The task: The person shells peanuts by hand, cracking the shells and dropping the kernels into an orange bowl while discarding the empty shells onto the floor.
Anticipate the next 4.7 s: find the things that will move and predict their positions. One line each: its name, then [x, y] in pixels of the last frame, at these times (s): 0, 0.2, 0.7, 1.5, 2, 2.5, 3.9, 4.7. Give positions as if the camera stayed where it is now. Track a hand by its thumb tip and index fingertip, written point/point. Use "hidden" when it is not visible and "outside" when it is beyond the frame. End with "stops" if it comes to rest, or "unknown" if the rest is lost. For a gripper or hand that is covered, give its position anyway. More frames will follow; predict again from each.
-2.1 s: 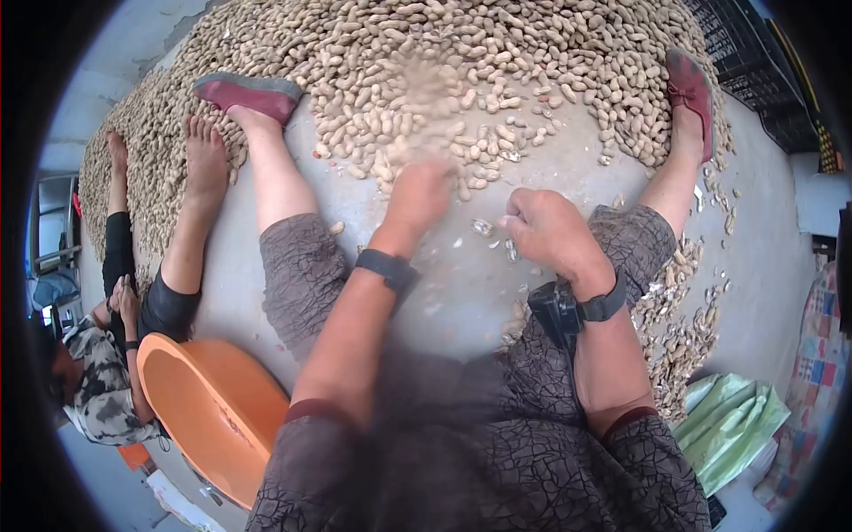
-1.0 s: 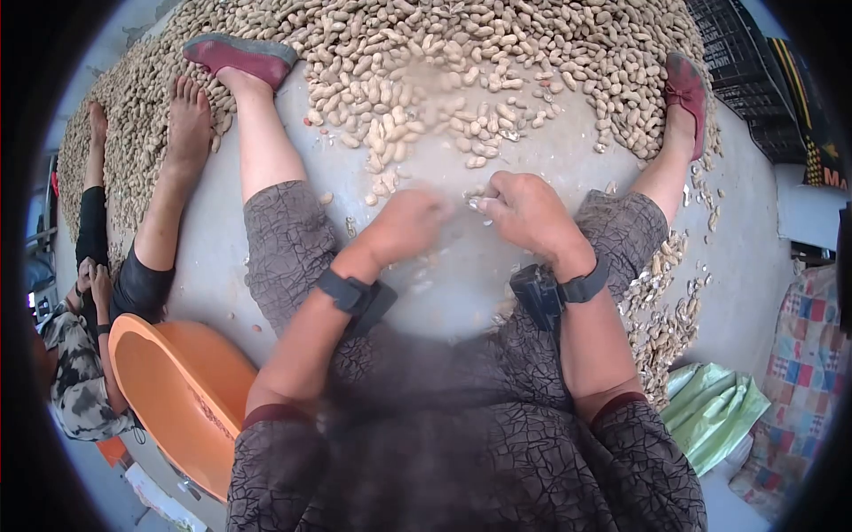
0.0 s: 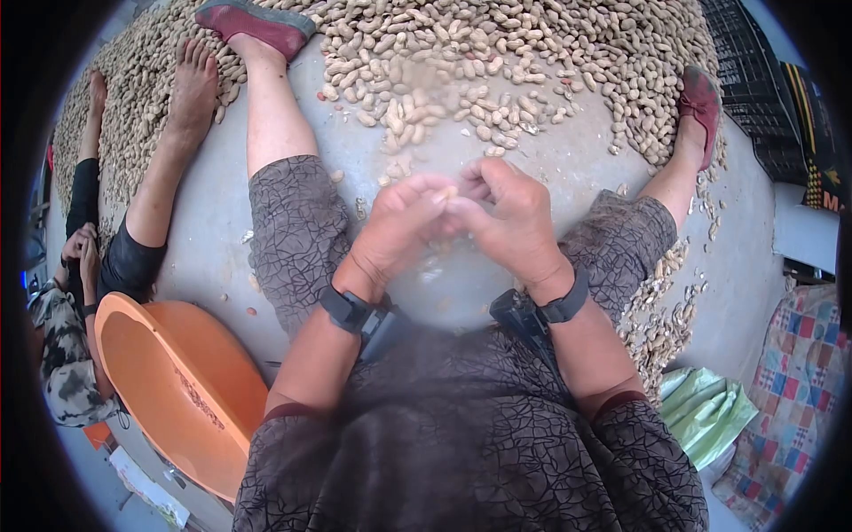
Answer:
peanut in shell: [447, 194] [449, 194] [464, 195] [445, 185] [442, 182] [443, 184] [427, 194] [430, 194]
left hand: [443, 193]/[456, 188] [444, 191]/[462, 182] [455, 211]/[472, 189] [439, 190]/[462, 180] [434, 182]/[450, 166] [437, 188]/[454, 179] [426, 182]/[439, 185] [416, 174]/[431, 204]
right hand: [460, 200]/[472, 181] [454, 203]/[461, 171] [443, 205]/[440, 193] [452, 172]/[442, 198] [451, 183]/[443, 192] [448, 184]/[448, 195] [430, 188]/[436, 208] [426, 200]/[438, 193]

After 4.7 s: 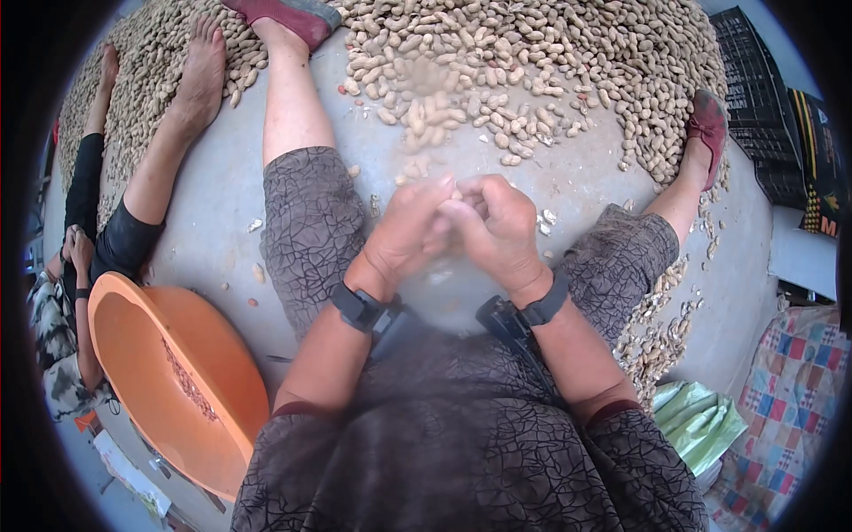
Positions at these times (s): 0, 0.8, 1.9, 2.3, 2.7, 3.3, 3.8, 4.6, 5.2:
peanut in shell: [510, 160] [510, 160] [510, 160] [510, 160] [509, 160] [499, 195] [480, 201] stops
left hand: [442, 174]/[455, 206] [453, 190]/[463, 208] [456, 200]/[476, 184] [440, 201]/[459, 194] [445, 203]/[458, 190] [460, 183]/[475, 186] [478, 210]/[487, 210] [478, 223]/[497, 206] [473, 227]/[487, 193]
right hand: [452, 200]/[464, 194] [479, 176]/[475, 189] [472, 206]/[468, 195] [488, 223]/[490, 215] [510, 169]/[514, 155] [502, 192]/[503, 190] [483, 204]/[486, 202] [476, 207]/[465, 198] [467, 208]/[461, 199]

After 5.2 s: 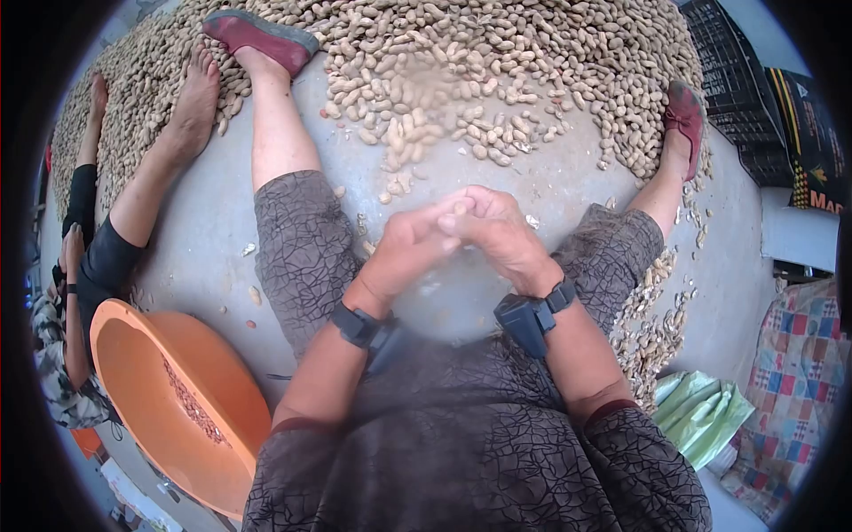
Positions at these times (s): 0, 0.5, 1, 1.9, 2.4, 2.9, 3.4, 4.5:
peanut in shell: [459, 207] [449, 210] [448, 203] [427, 208] [444, 210] [478, 201] hidden hidden
left hand: [453, 237]/[465, 204] [440, 213]/[454, 203] [434, 208]/[451, 191] [417, 195]/[440, 196] [438, 201]/[456, 193] [444, 213]/[454, 208] [426, 214]/[439, 200] [451, 208]/[464, 199]
right hand: [445, 220]/[439, 211] [434, 224]/[435, 213] [443, 201]/[440, 212] [430, 226]/[440, 222] [444, 219]/[444, 221] [487, 201]/[487, 203] [492, 198]/[492, 194] [450, 214]/[458, 192]

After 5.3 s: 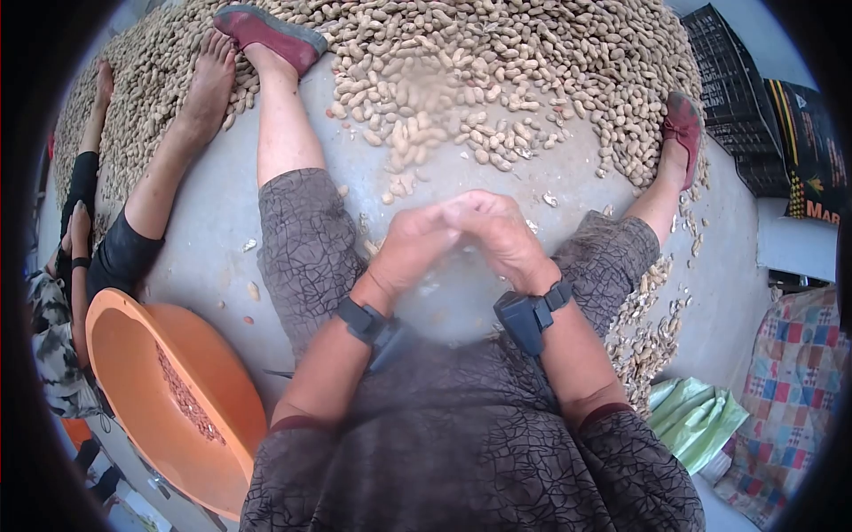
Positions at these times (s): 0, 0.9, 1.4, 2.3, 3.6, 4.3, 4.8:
peanut in shell: [459, 206] [450, 196] [433, 209] [465, 212] hidden hidden hidden
peanut in shell: [501, 162] [501, 162] [501, 162] [501, 162] [467, 196] [465, 209] [462, 212]
left hand: [459, 233]/[476, 215] [431, 201]/[446, 188] [419, 202]/[436, 202] [436, 200]/[451, 214] [420, 188]/[441, 196] [455, 218]/[471, 204] [453, 235]/[473, 207]
right hand: [451, 212]/[443, 211] [453, 209]/[452, 207] [436, 214]/[434, 220] [450, 217]/[451, 210] [472, 200]/[478, 203] [450, 220]/[452, 205] [450, 221]/[433, 217]

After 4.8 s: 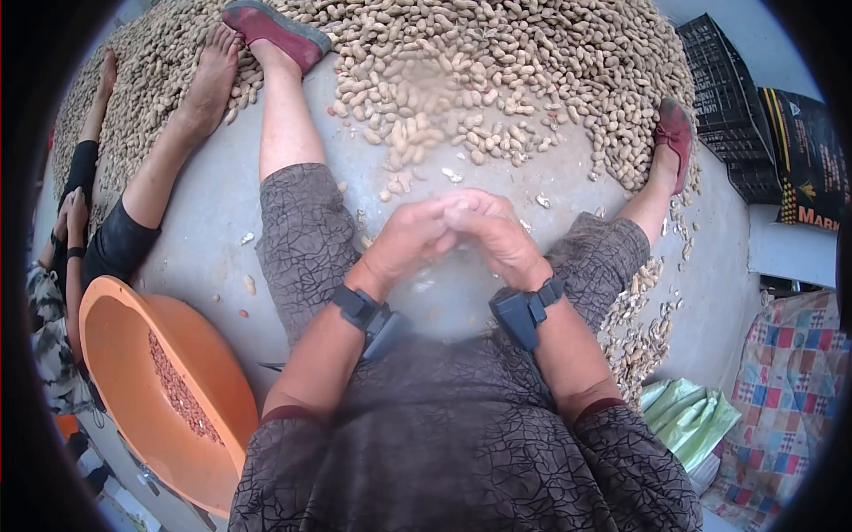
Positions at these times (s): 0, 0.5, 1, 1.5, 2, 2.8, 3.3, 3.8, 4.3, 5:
peanut in shell: [459, 205] [457, 200] [456, 205] [450, 201] [439, 205] [435, 208] [435, 208] [454, 196] [442, 207] [423, 201]
left hand: [450, 228]/[469, 203] [447, 227]/[469, 207] [447, 226]/[465, 211] [439, 198]/[456, 196] [426, 203]/[448, 192] [429, 204]/[442, 201] [425, 189]/[448, 188] [449, 206]/[446, 211] [427, 194]/[438, 211] [421, 183]/[439, 196]
right hand: [448, 214]/[431, 210] [444, 209]/[435, 208] [439, 215]/[434, 211] [451, 201]/[445, 210] [441, 202]/[435, 206] [438, 202]/[434, 211] [448, 201]/[443, 204] [458, 192]/[451, 201] [448, 201]/[446, 210] [435, 216]/[435, 210]

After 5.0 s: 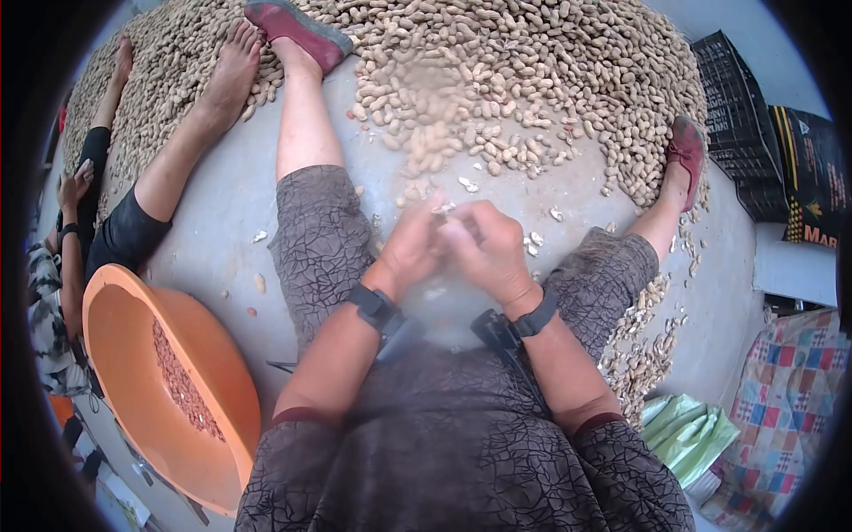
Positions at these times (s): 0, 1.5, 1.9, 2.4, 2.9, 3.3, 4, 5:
peanut in shell: [443, 210] [469, 209] [471, 220] [460, 208] [461, 207] [464, 206] [456, 218] hidden
left hand: [440, 191]/[457, 205] [460, 217]/[466, 208] [459, 227]/[463, 227] [441, 209]/[452, 207] [447, 212]/[462, 200] [461, 211]/[470, 203] [447, 202]/[456, 211] [438, 204]/[446, 211]
right hand: [454, 225]/[454, 220] [477, 221]/[474, 212] [476, 225]/[475, 229] [473, 211]/[473, 215] [469, 211]/[471, 222] [470, 206]/[464, 217] [448, 226]/[453, 222] [490, 179]/[494, 167]

